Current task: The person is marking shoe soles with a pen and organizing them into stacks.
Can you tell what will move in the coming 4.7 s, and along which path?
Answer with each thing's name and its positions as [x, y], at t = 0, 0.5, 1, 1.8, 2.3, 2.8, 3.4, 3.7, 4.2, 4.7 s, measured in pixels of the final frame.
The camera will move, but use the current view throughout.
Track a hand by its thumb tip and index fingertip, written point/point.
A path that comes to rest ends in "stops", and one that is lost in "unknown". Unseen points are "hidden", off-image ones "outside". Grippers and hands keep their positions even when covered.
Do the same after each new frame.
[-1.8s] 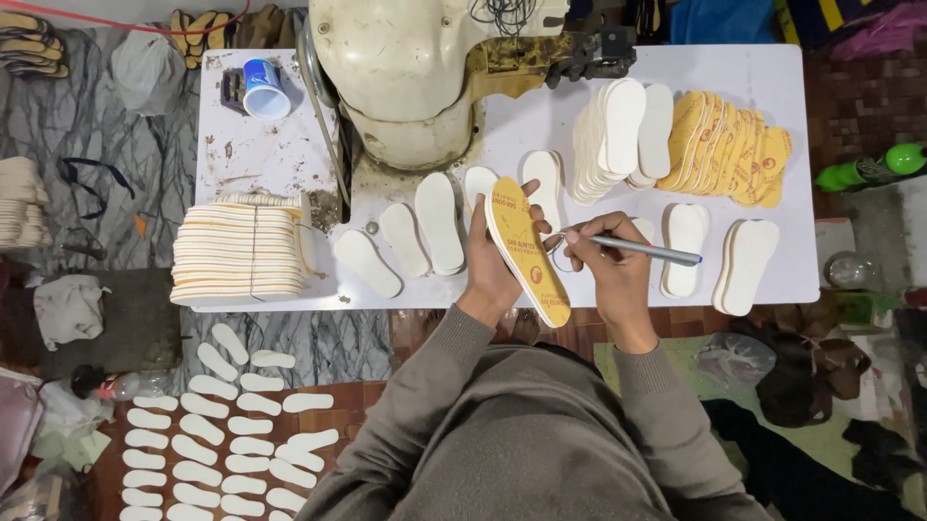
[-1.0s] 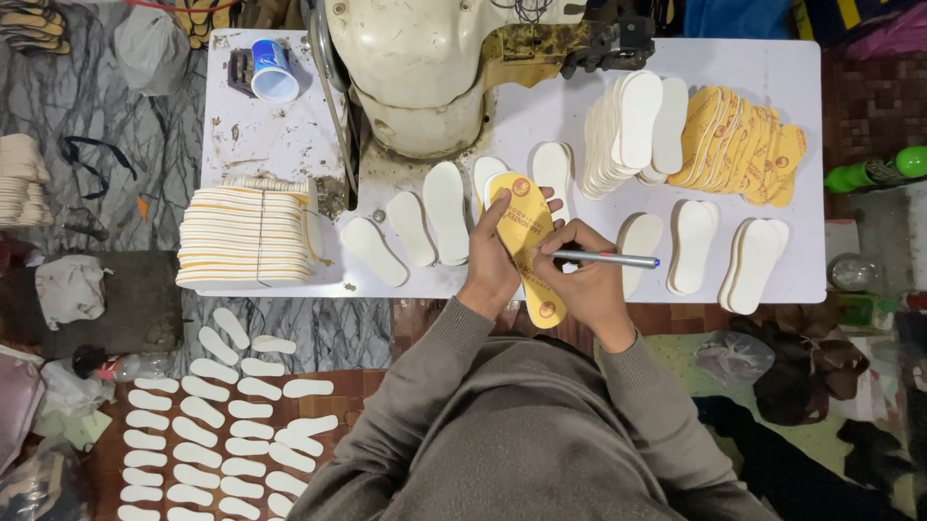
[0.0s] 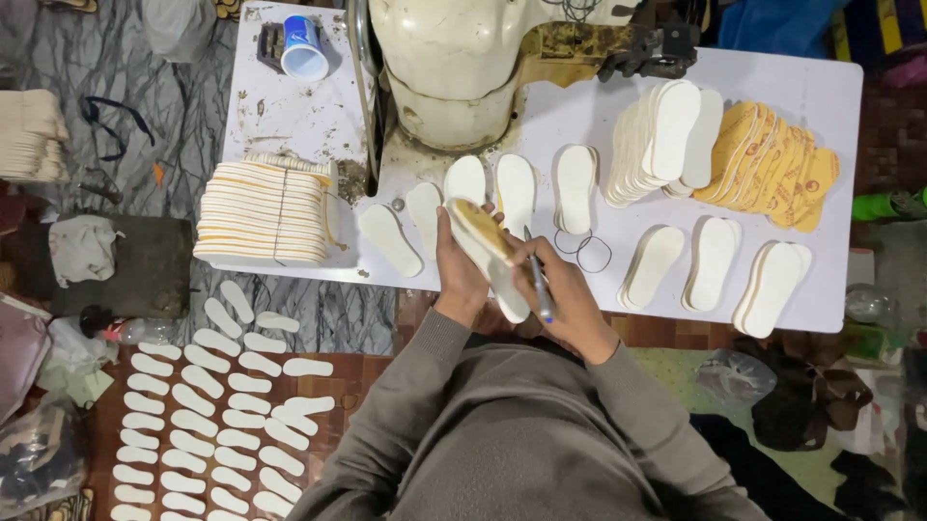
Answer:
silver pen: [537, 278] [489, 284] [513, 219] [568, 246] [574, 258] [577, 257] [595, 251] [588, 251] [595, 244] [637, 252]
large white and yellow soles: [488, 258] [438, 249] [435, 238] [450, 196] stops
large white and yellow soles: [514, 192] [514, 192] [509, 188] [533, 198] [509, 234] [510, 250] [530, 251] [528, 249] [522, 244] [525, 237]
left hand: [442, 208]/[483, 202] [389, 207]/[442, 203] [434, 225]/[419, 217] [516, 170]/[499, 169] [478, 211]/[486, 197] [468, 191]/[512, 179] [482, 183]/[542, 172] [480, 184]/[539, 172] [473, 180]/[536, 165] [481, 180]/[516, 163]
right hand: [515, 275]/[518, 264] [444, 282]/[457, 263] [494, 223]/[509, 202] [537, 240]/[546, 228] [535, 249]/[552, 243] [589, 222]/[517, 221] [528, 241]/[544, 241] [523, 235]/[540, 237] [528, 231]/[547, 233] [573, 223]/[586, 229]

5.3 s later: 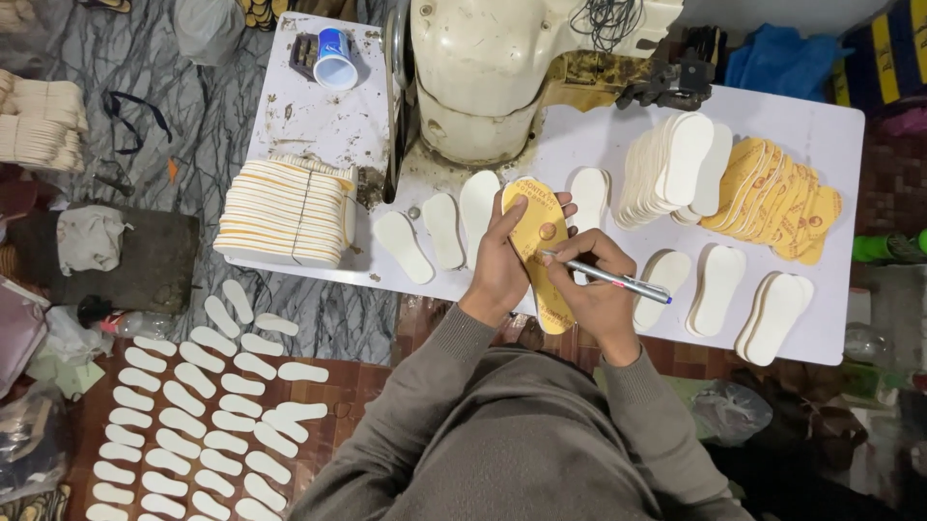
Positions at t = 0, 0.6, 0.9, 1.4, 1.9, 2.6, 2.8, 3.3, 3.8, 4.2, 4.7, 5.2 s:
silver pen: [608, 276] [610, 267] [626, 262] [556, 272] [534, 246] [484, 274] [472, 266] [369, 241] stops
large white and yellow soles: [478, 210] [478, 210] [478, 210] [478, 210] [478, 210] [478, 210] [478, 210] [462, 203] [463, 206] [502, 209] [519, 199] [523, 209]
large white and yellow soles: [540, 253] [540, 256] [523, 251] [499, 263] [502, 206] [473, 188] stops
left hand: [526, 200]/[529, 188] [521, 199]/[526, 194] [469, 192]/[506, 187] [459, 215]/[500, 205] [462, 229]/[462, 225] [481, 269]/[484, 267] [476, 267]/[474, 257] [375, 252]/[370, 242] [382, 248]/[377, 238] [460, 210]/[469, 213] [419, 244]/[409, 234] [414, 258]/[376, 235]
right hand: [548, 255]/[563, 260] [553, 243]/[566, 247] [585, 240]/[565, 247] [529, 266]/[537, 251] [513, 239]/[524, 221] [492, 272]/[470, 243] [486, 265]/[470, 228] [454, 239]/[474, 201] [460, 243]/[475, 199] [523, 228]/[508, 196] [505, 227]/[522, 194] [434, 246]/[439, 212]

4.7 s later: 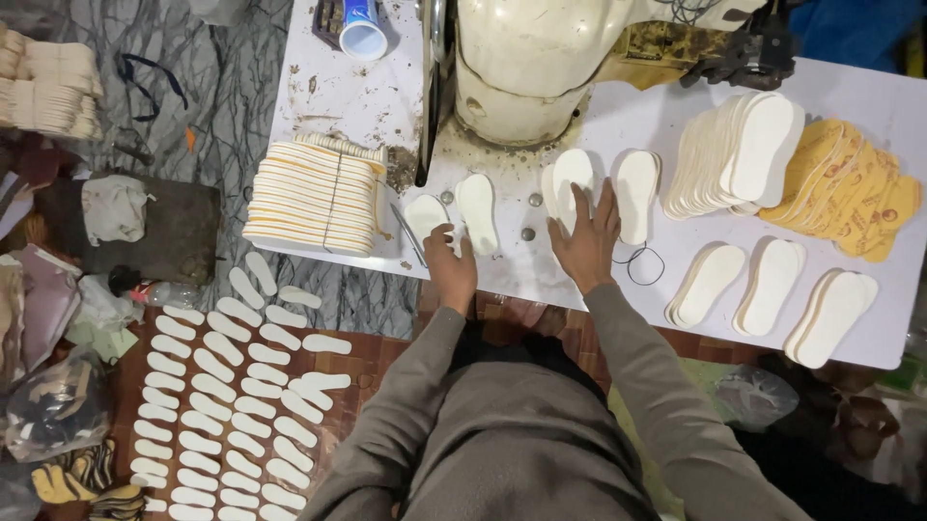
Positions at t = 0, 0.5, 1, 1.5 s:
small white sole stack: [430, 226] [431, 226] [469, 216] [502, 212]
small white and yellow sole stack: [477, 213] [476, 207] [518, 198] [521, 211]
left hand: [461, 239]/[450, 227] [454, 252]/[414, 227] [462, 237]/[459, 223] [511, 220]/[513, 214]
right hand: [553, 222]/[573, 185] [473, 238]/[479, 201] [534, 208]/[516, 199] [523, 239]/[531, 204]

